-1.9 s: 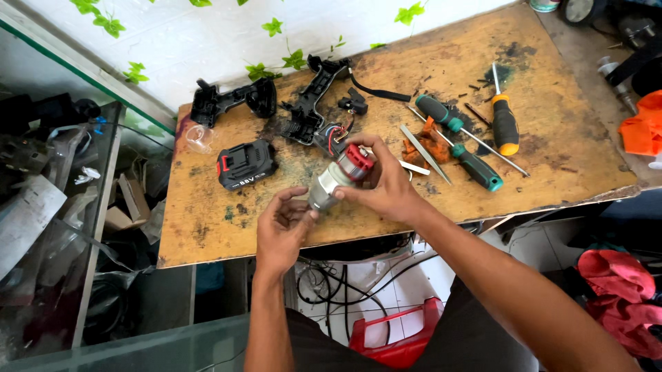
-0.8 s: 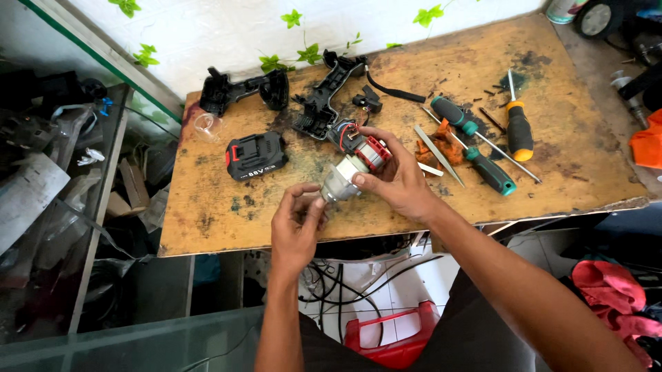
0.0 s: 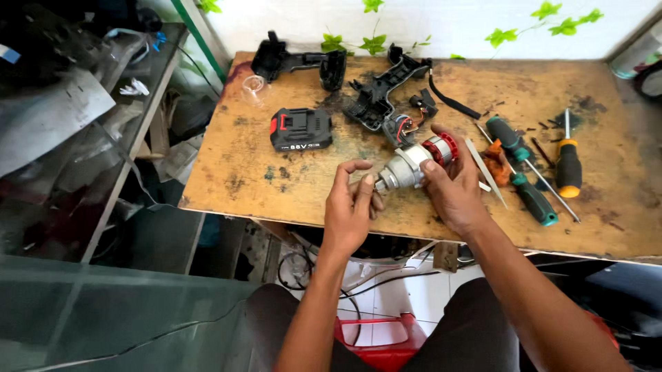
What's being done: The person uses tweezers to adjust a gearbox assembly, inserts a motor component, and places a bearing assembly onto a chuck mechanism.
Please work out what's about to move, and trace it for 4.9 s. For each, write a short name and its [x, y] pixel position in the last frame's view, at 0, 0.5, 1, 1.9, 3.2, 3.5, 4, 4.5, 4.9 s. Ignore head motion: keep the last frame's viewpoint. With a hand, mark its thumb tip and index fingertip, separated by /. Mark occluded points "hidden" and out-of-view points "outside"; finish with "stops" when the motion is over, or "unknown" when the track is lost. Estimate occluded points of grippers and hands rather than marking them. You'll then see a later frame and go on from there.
silver metal gearbox housing: [401, 170] [403, 170] [403, 169] [403, 169] [373, 180] [375, 183] stops
red and silver wired motor assembly: [437, 151] [437, 148] [438, 150] [438, 150] [396, 175] [397, 178] [397, 183] stops
left hand: [367, 177]/[371, 168] [382, 192]/[374, 186] [379, 183]/[382, 201] [375, 185]/[376, 195] [383, 201]/[378, 160] [378, 198]/[376, 164] [377, 198]/[380, 164] [376, 197]/[379, 163] [376, 202]/[376, 168]
right hand: [426, 161]/[437, 129] [426, 158]/[437, 127] [426, 159]/[439, 126] [424, 158]/[439, 123] [412, 181]/[406, 166] [413, 179]/[407, 172] [396, 200]/[395, 169] [395, 199]/[394, 168] [382, 214]/[388, 164]

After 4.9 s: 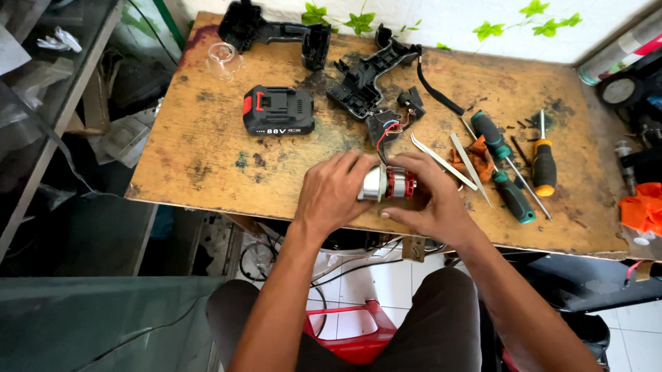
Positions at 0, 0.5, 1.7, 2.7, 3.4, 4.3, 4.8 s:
silver metal gearbox housing: [370, 184] [374, 186] [384, 173] [393, 176] [389, 178] [391, 172] [363, 167]
red and silver wired motor assembly: [396, 183] [399, 190] [423, 178] [431, 179] [426, 180] [424, 176] [394, 168]
left hand: [371, 198]/[375, 163] [367, 200]/[373, 166] [358, 179]/[360, 163] [363, 180]/[359, 171] [358, 173]/[349, 190] [384, 208]/[390, 146] [378, 190]/[375, 150]
right hand: [383, 214]/[391, 159] [374, 208]/[381, 167] [395, 197]/[405, 157] [399, 195]/[409, 155] [398, 199]/[407, 158] [394, 193]/[425, 156] [401, 184]/[413, 157]

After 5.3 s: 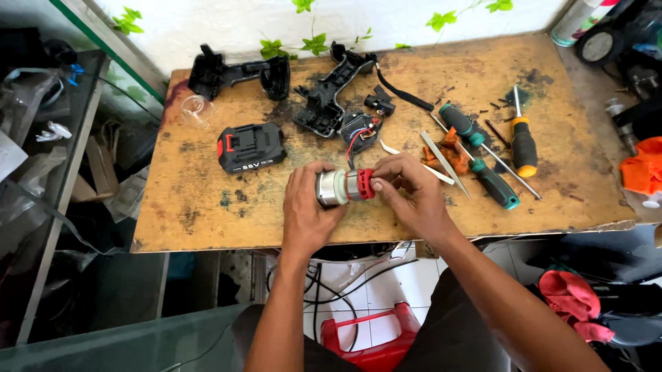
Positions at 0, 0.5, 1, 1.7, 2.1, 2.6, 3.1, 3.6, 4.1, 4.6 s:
silver metal gearbox housing: [328, 188] [342, 191] [346, 189] [343, 189] [341, 189] [342, 190] [345, 189] [341, 192] [338, 193] [332, 194]
red and silver wired motor assembly: [356, 185] [368, 189] [371, 186] [372, 184] [373, 183] [374, 182] [376, 177] [377, 176] [376, 175] [371, 180]
right hand: [375, 181]/[373, 174] [352, 208]/[351, 172] [357, 203]/[357, 174] [361, 196]/[358, 171] [365, 192]/[361, 169] [365, 192]/[362, 169] [377, 182]/[372, 163] [382, 179]/[376, 161] [381, 177]/[376, 158] [380, 183]/[375, 163]

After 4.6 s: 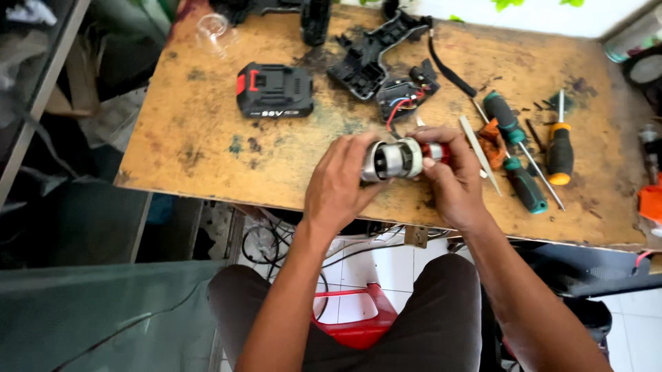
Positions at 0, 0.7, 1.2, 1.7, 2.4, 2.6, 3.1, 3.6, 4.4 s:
silver metal gearbox housing: [369, 163] [377, 161] [377, 162] [376, 163] [350, 156] [349, 158] [352, 161] [357, 159] [360, 159]
red and silver wired motor assembly: [414, 157] [422, 156] [432, 153] [434, 152] [497, 133] [496, 134] [476, 139] [470, 140] [468, 143]
left hand: [387, 182]/[377, 136] [399, 180]/[381, 138] [395, 179]/[379, 138] [393, 180]/[378, 139] [377, 165]/[353, 130] [381, 166]/[357, 132] [384, 171]/[362, 133] [385, 172]/[368, 134] [385, 171]/[370, 134]
right hand: [425, 162]/[422, 140] [439, 156]/[433, 136] [454, 151]/[442, 131] [456, 152]/[444, 131] [518, 142]/[494, 116] [518, 143]/[493, 118] [503, 145]/[494, 120] [499, 143]/[490, 120] [496, 146]/[487, 123]

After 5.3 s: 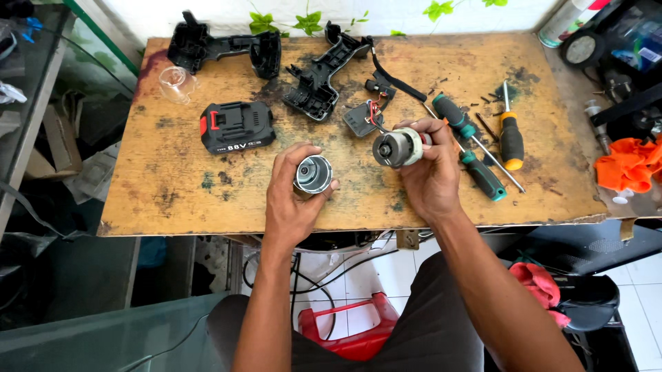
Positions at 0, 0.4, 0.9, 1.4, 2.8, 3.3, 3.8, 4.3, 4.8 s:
silver metal gearbox housing: [311, 175] [313, 175] [314, 175] [314, 176] [299, 168] [286, 162] [306, 158] [311, 161] [301, 162]
red and silver wired motor assembly: [401, 147] [401, 148] [403, 146] [395, 150] [426, 135] [446, 98] [388, 143] [376, 154] [382, 155]
left hand: [339, 183]/[318, 150] [339, 184]/[320, 150] [340, 183]/[320, 150] [341, 184]/[321, 151] [327, 173]/[299, 144] [317, 165]/[285, 139] [321, 172]/[299, 133] [327, 177]/[307, 132] [388, 194]/[384, 117]
right hand: [422, 147]/[417, 127] [422, 148]/[416, 128] [424, 147]/[416, 128] [415, 150]/[411, 131] [447, 138]/[441, 118] [469, 106]/[454, 98] [405, 149]/[404, 132] [395, 158]/[395, 138] [394, 158]/[392, 140]

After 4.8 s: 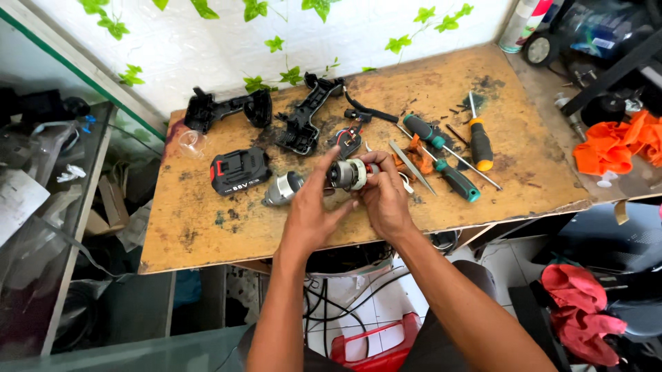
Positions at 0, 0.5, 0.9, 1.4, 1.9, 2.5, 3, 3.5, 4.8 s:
red and silver wired motor assembly: [352, 174] [347, 176] [348, 177] [345, 179] [342, 181] [336, 190] stops
left hand: [357, 205]/[337, 143] [351, 193]/[341, 152] [350, 192]/[341, 156] [345, 200]/[338, 164] [343, 199]/[335, 168] [338, 200]/[325, 180] [352, 198]/[329, 185] [342, 203]/[329, 185] [340, 206]/[328, 190]
right hand: [368, 174]/[365, 160] [363, 177]/[359, 162] [364, 177]/[359, 163] [361, 178]/[356, 164] [358, 183]/[352, 167] [350, 189]/[339, 174] [352, 190]/[341, 176] [350, 191]/[342, 178] [353, 190]/[346, 179]

